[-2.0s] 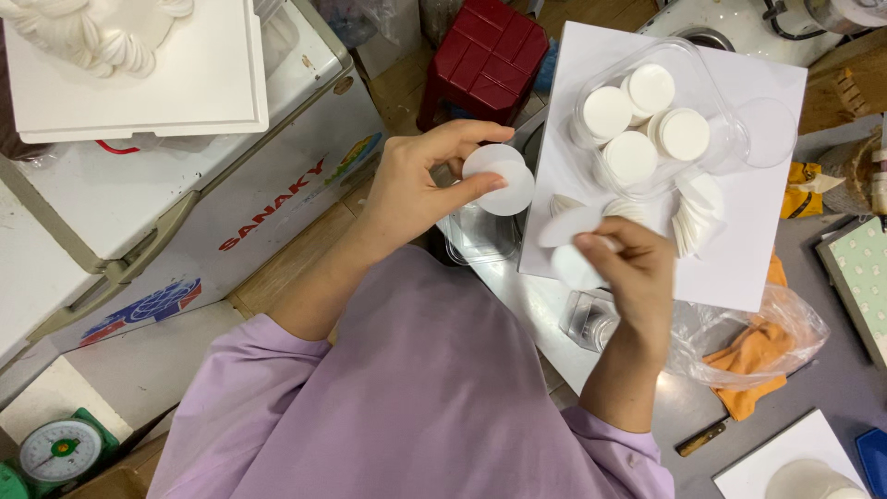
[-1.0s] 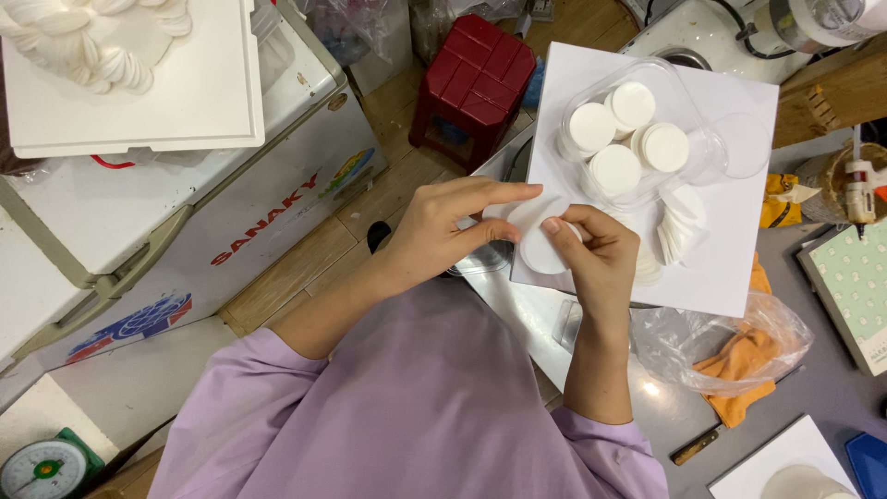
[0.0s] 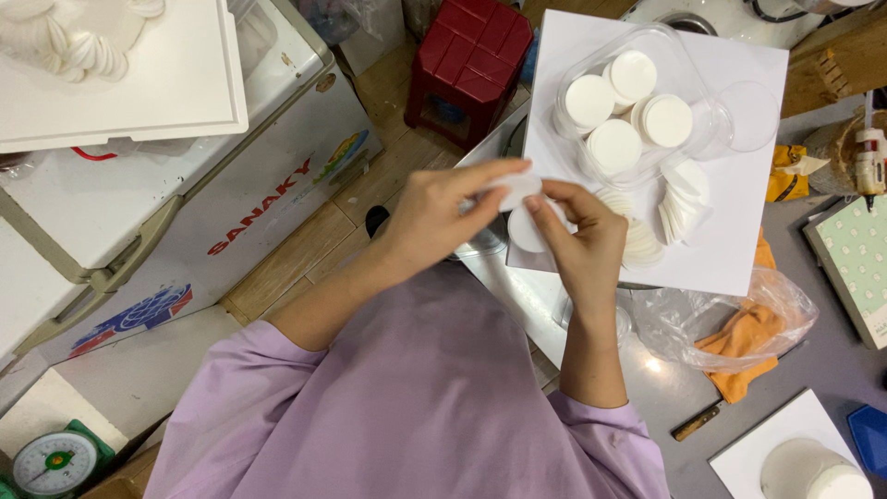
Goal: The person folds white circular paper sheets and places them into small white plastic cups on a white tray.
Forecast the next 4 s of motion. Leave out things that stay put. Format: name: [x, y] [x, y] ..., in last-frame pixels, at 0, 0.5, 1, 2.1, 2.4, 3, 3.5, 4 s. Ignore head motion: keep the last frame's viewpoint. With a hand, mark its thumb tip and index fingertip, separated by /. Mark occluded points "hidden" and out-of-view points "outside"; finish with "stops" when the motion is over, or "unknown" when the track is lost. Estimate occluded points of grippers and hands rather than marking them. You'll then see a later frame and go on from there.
bunch of white paper circles: [523, 208] [541, 232] [514, 237] [529, 256] [528, 254] [527, 216] [518, 226] [506, 224]
left hand: [508, 189]/[529, 156] [523, 258]/[539, 247] [502, 238]/[530, 207] [527, 277]/[520, 256] [533, 273]/[522, 251] [510, 219]/[503, 167] [504, 271]/[539, 195] [503, 278]/[535, 190]
right hand: [532, 202]/[537, 184] [542, 198]/[544, 187] [575, 247]/[502, 196] [566, 276]/[538, 231] [572, 273]/[532, 231] [520, 227]/[527, 212] [516, 226]/[524, 224] [503, 233]/[516, 228]

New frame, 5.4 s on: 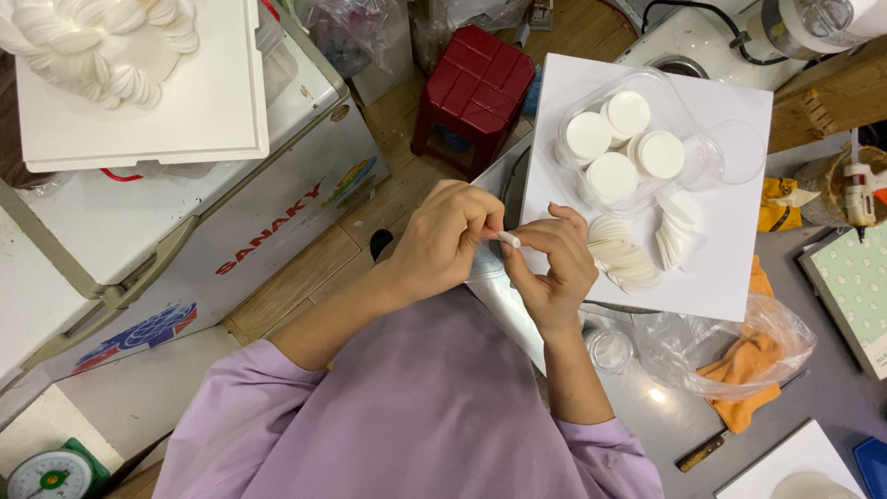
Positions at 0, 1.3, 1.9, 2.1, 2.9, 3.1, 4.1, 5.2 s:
bunch of white paper circles: [506, 238] [500, 297] [507, 275] [503, 282] [524, 296] [546, 272] [556, 228] hidden
left hand: [492, 221]/[475, 229] [497, 294]/[449, 266] [497, 284]/[469, 244] [493, 267]/[468, 258] [511, 275]/[496, 251] [521, 266]/[518, 233] [555, 205]/[562, 180] [557, 235]/[571, 190]
right hand: [503, 238]/[516, 239] [495, 295]/[512, 296] [506, 278]/[522, 274] [502, 282]/[518, 282] [533, 296]/[547, 301] [555, 279]/[565, 282] [557, 247]/[554, 238] [649, 178]/[669, 155]

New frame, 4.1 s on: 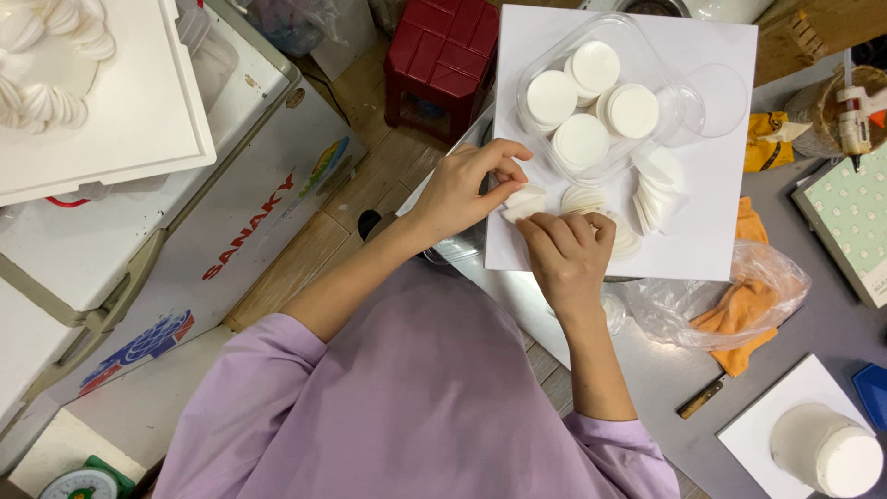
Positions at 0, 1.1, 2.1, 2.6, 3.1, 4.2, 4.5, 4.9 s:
bunch of white paper circles: hidden hidden [555, 90] [560, 87] [535, 250] [493, 244] [497, 248] [490, 251]
left hand: [520, 184]/[523, 157] [526, 216]/[533, 168] [451, 238]/[443, 204] [443, 230]/[436, 199] [517, 311]/[522, 280] [479, 264]/[473, 233] [476, 249]/[463, 219] [474, 264]/[472, 211]
right hand: [527, 229]/[522, 220] [613, 145]/[631, 118] [547, 122]/[574, 76] [551, 119]/[582, 72] [585, 274]/[550, 230] [485, 266]/[495, 235] [483, 255]/[491, 241] [472, 266]/[480, 251]

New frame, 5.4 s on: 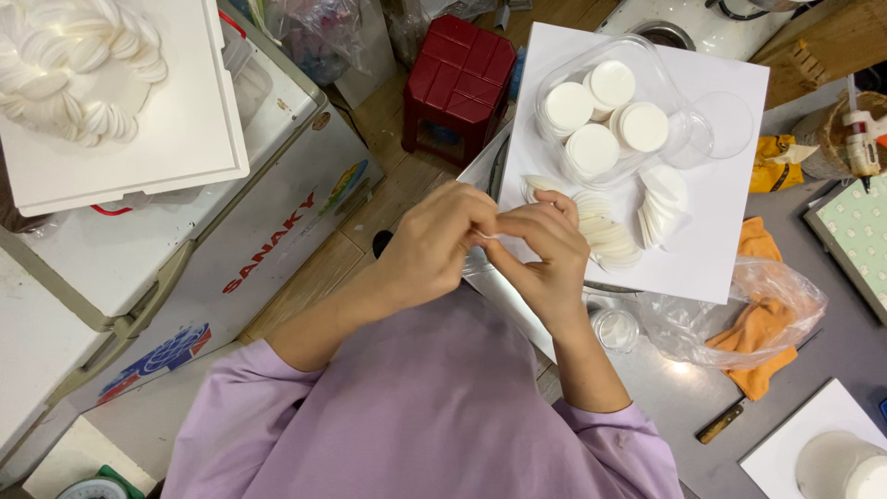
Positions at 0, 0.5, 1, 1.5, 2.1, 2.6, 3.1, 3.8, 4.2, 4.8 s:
left hand: [479, 230]/[484, 224] [479, 220]/[461, 229] [477, 227]/[455, 239] [475, 229]/[453, 218] [477, 239]/[465, 231] [477, 239]/[471, 228] [478, 246]/[473, 233] [475, 224]/[473, 221] [480, 238]/[475, 204] [481, 242]/[464, 224]
right hand: [482, 237]/[493, 228] [485, 243]/[499, 232] [482, 249]/[495, 238] [486, 259]/[512, 221] [484, 243]/[493, 238] [490, 242]/[499, 238] [494, 240]/[501, 234] [497, 236]/[505, 229] [496, 233]/[503, 224] [478, 249]/[489, 243]

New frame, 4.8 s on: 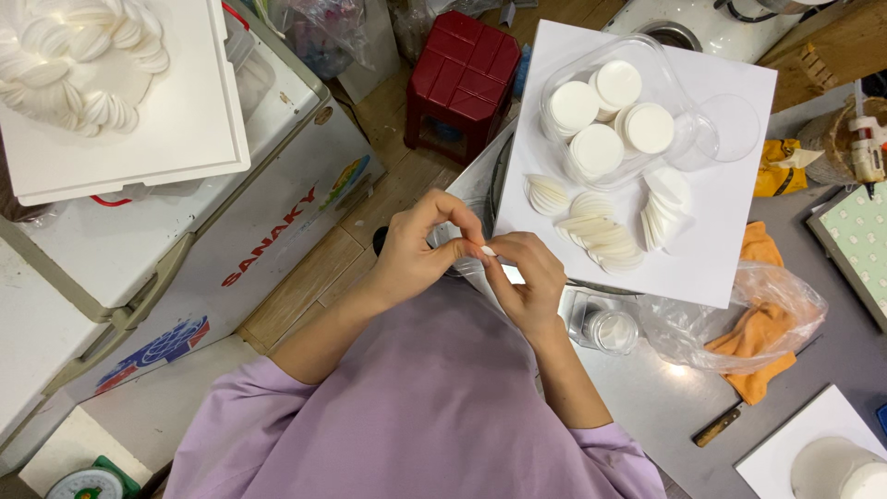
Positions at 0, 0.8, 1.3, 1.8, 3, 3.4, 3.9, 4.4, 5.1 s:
bunch of white paper circles: [488, 251] [504, 251] [602, 220] [557, 185] [578, 231] stops
bunch of white paper circles: hidden hidden hidden hidden [595, 149] [607, 147] [612, 151] [601, 192] [577, 217]
left hand: [484, 244]/[467, 226] [492, 253]/[478, 241] [538, 205]/[549, 169] [541, 181]/[532, 172] [466, 207]/[461, 166] [474, 212]/[476, 177] [566, 192]/[560, 162] [574, 184]/[565, 162] [542, 202]/[527, 172]
right hand: [480, 251]/[491, 245] [497, 260]/[506, 249] [601, 235]/[612, 227] [560, 201]/[566, 195] [587, 177]/[597, 132] [589, 178]/[614, 133] [622, 175]/[659, 148] [569, 222]/[623, 201] [607, 222]/[604, 220]

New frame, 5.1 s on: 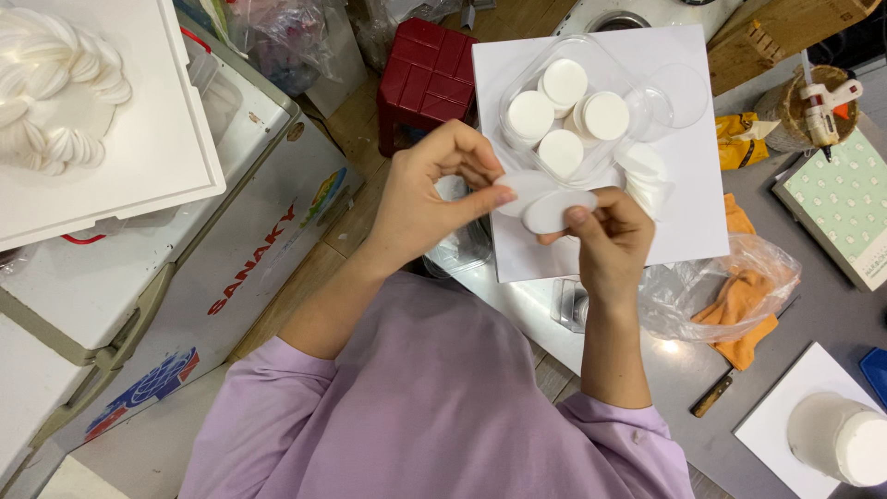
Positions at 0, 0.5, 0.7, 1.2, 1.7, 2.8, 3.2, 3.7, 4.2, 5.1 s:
bunch of white paper circles: [546, 205] [585, 222] [598, 226] [523, 247] [518, 225] [500, 263] [503, 264] [504, 233] [493, 227] [461, 224]
left hand: [510, 193]/[492, 166] [494, 176]/[489, 158] [489, 183]/[485, 172] [489, 256]/[501, 261] [506, 233]/[493, 197] [503, 292]/[496, 265] [502, 291]/[495, 261] [486, 238]/[479, 219] [494, 241]/[486, 208] [457, 214]/[430, 213]
right hand: [577, 208]/[574, 207] [602, 215]/[592, 215] [589, 216]/[586, 214] [561, 225]/[553, 226] [533, 231]/[565, 222] [531, 282]/[494, 235] [544, 287]/[508, 252] [497, 249]/[501, 233] [492, 239]/[496, 227] [470, 236]/[486, 223]

